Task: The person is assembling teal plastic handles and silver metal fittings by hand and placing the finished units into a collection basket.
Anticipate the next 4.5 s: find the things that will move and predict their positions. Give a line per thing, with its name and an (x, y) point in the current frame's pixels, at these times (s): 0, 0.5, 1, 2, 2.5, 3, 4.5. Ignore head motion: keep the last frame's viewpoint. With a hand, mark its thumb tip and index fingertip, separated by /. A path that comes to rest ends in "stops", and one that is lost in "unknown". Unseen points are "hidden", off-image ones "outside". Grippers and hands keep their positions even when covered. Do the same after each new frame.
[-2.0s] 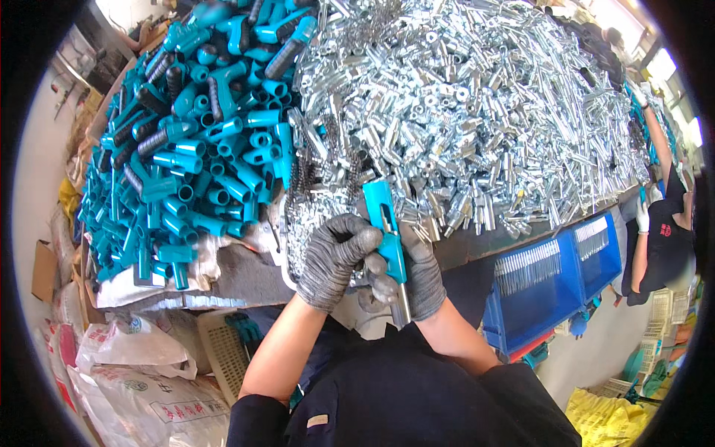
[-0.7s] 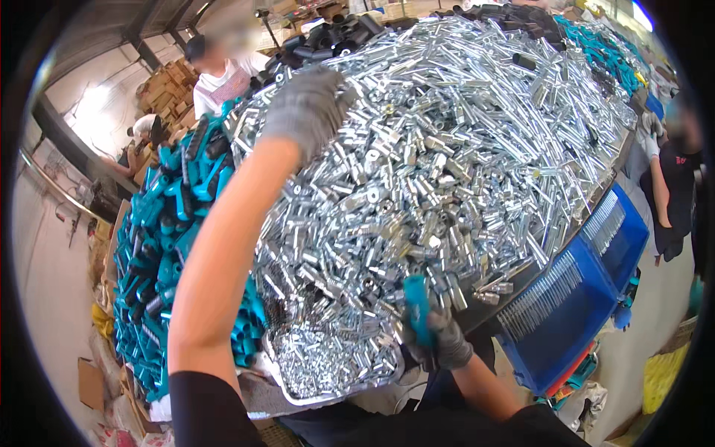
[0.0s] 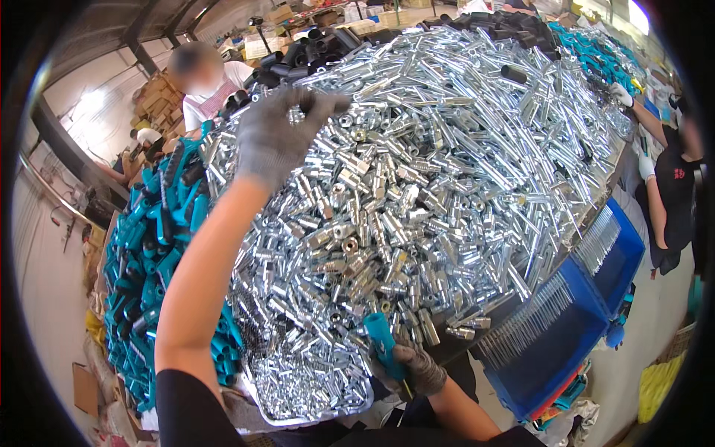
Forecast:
teal slotted sleeve with metal barrel: (384, 344) (345, 392) (322, 421) (356, 403) (348, 407) (342, 410) hidden
black grip sleeve: (304, 103) (280, 372) (276, 406) (341, 375) (337, 404) (324, 384) (306, 394)
left hand: (342, 105)/(331, 100) (278, 390)/(276, 367) (267, 420)/(268, 397) (303, 360)/(301, 344) (303, 406)/(314, 385) (149, 320)/(141, 303) (233, 357)/(225, 371)
right hand: (401, 348)/(372, 351) (349, 395)/(343, 389) (327, 433)/(335, 426) (335, 392)/(347, 377) (329, 420)/(335, 392) (321, 401)/(330, 385) (296, 417)/(305, 392)

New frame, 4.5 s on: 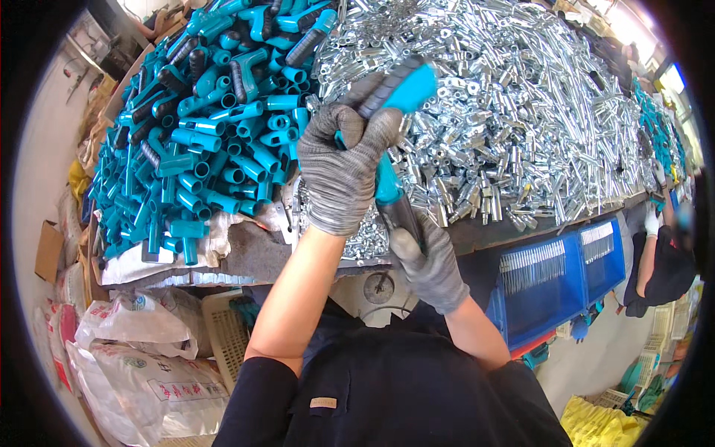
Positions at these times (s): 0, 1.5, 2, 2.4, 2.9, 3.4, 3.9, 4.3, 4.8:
teal slotted sleeve with metal barrel: hidden (425, 261) (402, 261) (457, 256) (434, 242) (492, 244) (486, 243) (480, 249) (483, 251)
black grip sleeve: (400, 219) (415, 223) (388, 227) (458, 221) (420, 212) (523, 269) (523, 250) (521, 247) (518, 254)
teal and black pistol handle: (391, 112) (380, 144) (352, 172) (444, 135) (405, 134) (559, 289) (553, 249) (552, 241) (541, 252)
silver nozzle fitting: hidden hidden hidden hidden hidden hidden (404, 227) (388, 248) (396, 240)
left hand: (396, 122)/(364, 141) (331, 88)/(366, 105) (381, 104)/(406, 123) (337, 129)/(319, 83) (406, 107)/(397, 104) (390, 128)/(361, 130) (406, 238)/(406, 218) (399, 259)/(398, 237) (395, 256)/(400, 227)
right hand: (388, 241)/(387, 223) (414, 230)/(384, 247) (392, 227)/(380, 252) (475, 226)/(433, 244) (402, 264)/(417, 245) (477, 237)/(452, 204) (453, 243)/(443, 220) (433, 256)/(425, 239) (453, 249)/(436, 232)

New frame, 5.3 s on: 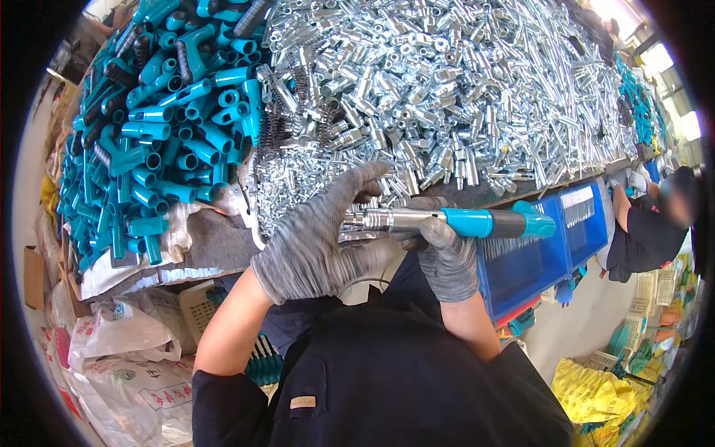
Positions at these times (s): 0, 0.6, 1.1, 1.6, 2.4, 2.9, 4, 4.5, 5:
teal slotted sleeve with metal barrel: (467, 222) (470, 225) (461, 249) (395, 266) (361, 272) (351, 277) hidden hidden (198, 361)
black grip sleeve: (508, 223) (511, 225) (516, 230) (425, 261) hidden hidden hidden hidden (190, 374)
teal and black pistol handle: (536, 222) (542, 226) (584, 204) (460, 257) (380, 276) hidden hidden (384, 271) (169, 393)
silver nozzle fitting: (366, 220) (384, 223) hidden hidden hidden hidden hidden hidden (206, 343)
left hand: (381, 235)/(370, 204) (386, 258)/(371, 215) (400, 271)/(403, 250) (353, 276)/(364, 272) (336, 243)/(327, 229) (344, 246)/(337, 230) (388, 303)/(388, 285) (366, 304)/(353, 297) (171, 396)/(173, 382)
right hand: (429, 220)/(411, 205) (429, 217)/(416, 208) (390, 258)/(406, 257) (434, 308)/(416, 289) (372, 284)/(381, 268) (357, 281)/(360, 272) (343, 272)/(349, 260) (380, 244)/(364, 252) (375, 254)/(362, 246)

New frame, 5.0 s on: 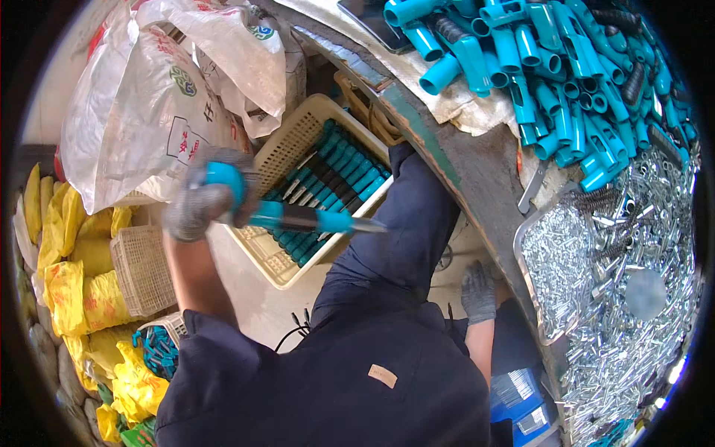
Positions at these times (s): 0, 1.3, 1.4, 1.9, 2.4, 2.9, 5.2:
silver metal tube: hidden hidden hidden hidden (568, 233) (561, 231) (532, 222)
left hand: (233, 206)/(253, 189) (328, 139)/(323, 131) (342, 135)/(334, 123) (557, 265)/(575, 247) (572, 249)/(572, 222) (567, 247)/(565, 227) (526, 238)/(531, 209)
right hand: (462, 281)/(464, 265) (496, 334)/(488, 317) (555, 322)/(551, 309) (596, 230)/(606, 232) (637, 223)/(635, 225) (611, 181)/(618, 184) (489, 353)/(490, 349)

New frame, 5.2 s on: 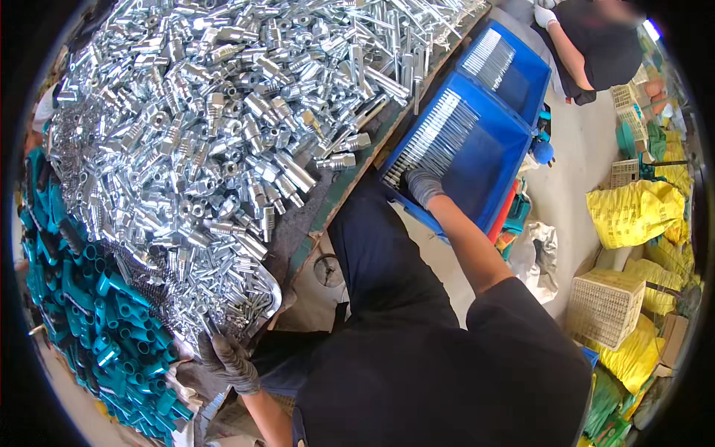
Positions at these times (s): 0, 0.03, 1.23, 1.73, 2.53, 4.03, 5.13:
silver metal tube: (209, 327) (209, 327) (235, 333) (217, 340) (219, 348) (221, 312) (222, 315)
slotted silver metal cylinder: hidden hidden (240, 329) (222, 337) (212, 321) (212, 288) (214, 290)
thin silver metal rod: hidden hidden (239, 294) (217, 285) hidden hidden hidden
left hand: (220, 339)/(203, 326) (218, 341)/(202, 326) (252, 341)/(244, 332) (218, 357)/(227, 350) (224, 348)/(223, 330) (219, 313)/(228, 308) (220, 313)/(224, 306)
right hand: (412, 182)/(410, 179) (412, 184)/(409, 180) (233, 291)/(241, 285) (197, 257)/(208, 249) (197, 301)/(204, 301) (91, 228)/(94, 207) (74, 229)/(93, 201)

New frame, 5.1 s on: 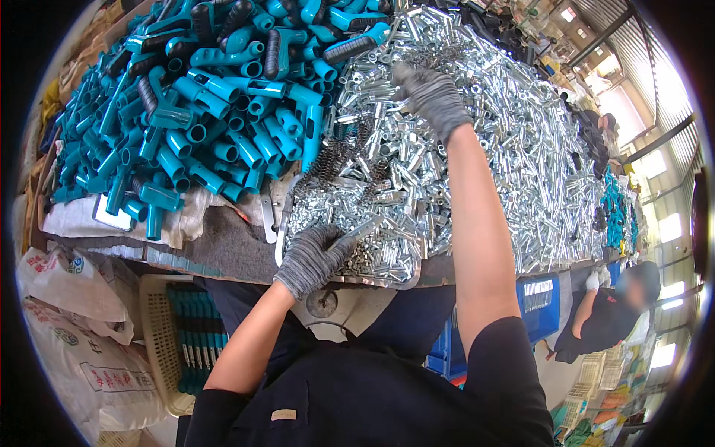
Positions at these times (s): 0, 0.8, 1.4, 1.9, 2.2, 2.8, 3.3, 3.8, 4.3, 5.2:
silver metal tube: (338, 242) (334, 263) (335, 266) (335, 268) (336, 270) (356, 279) (337, 285) hidden hidden hidden
slotted silver metal cylinder: (366, 228) (371, 253) (363, 245) (357, 240) (371, 259) (384, 261) (394, 263) (375, 257) (336, 225) hidden
teal slotted sleeve: hidden hidden hidden (412, 198) (438, 258) (403, 265) (383, 265) (372, 257) (332, 227) (350, 231)
left hand: (351, 242)/(342, 240) (360, 268)/(345, 261) (355, 251)/(343, 248) (351, 246)/(344, 247) (357, 271)/(350, 268) (356, 263)/(357, 279) (340, 276)/(344, 271) (366, 254)/(362, 265) (331, 242)/(325, 240) (353, 254)/(339, 231)
right hand: (390, 69)/(394, 83) (403, 247)/(395, 240) (284, 162)/(303, 146) (453, 189)/(439, 169) (465, 245)/(454, 242) (434, 252)/(422, 241) (416, 243)/(394, 248) (390, 239)/(379, 245) (376, 229)/(381, 211) (367, 244)/(368, 238)

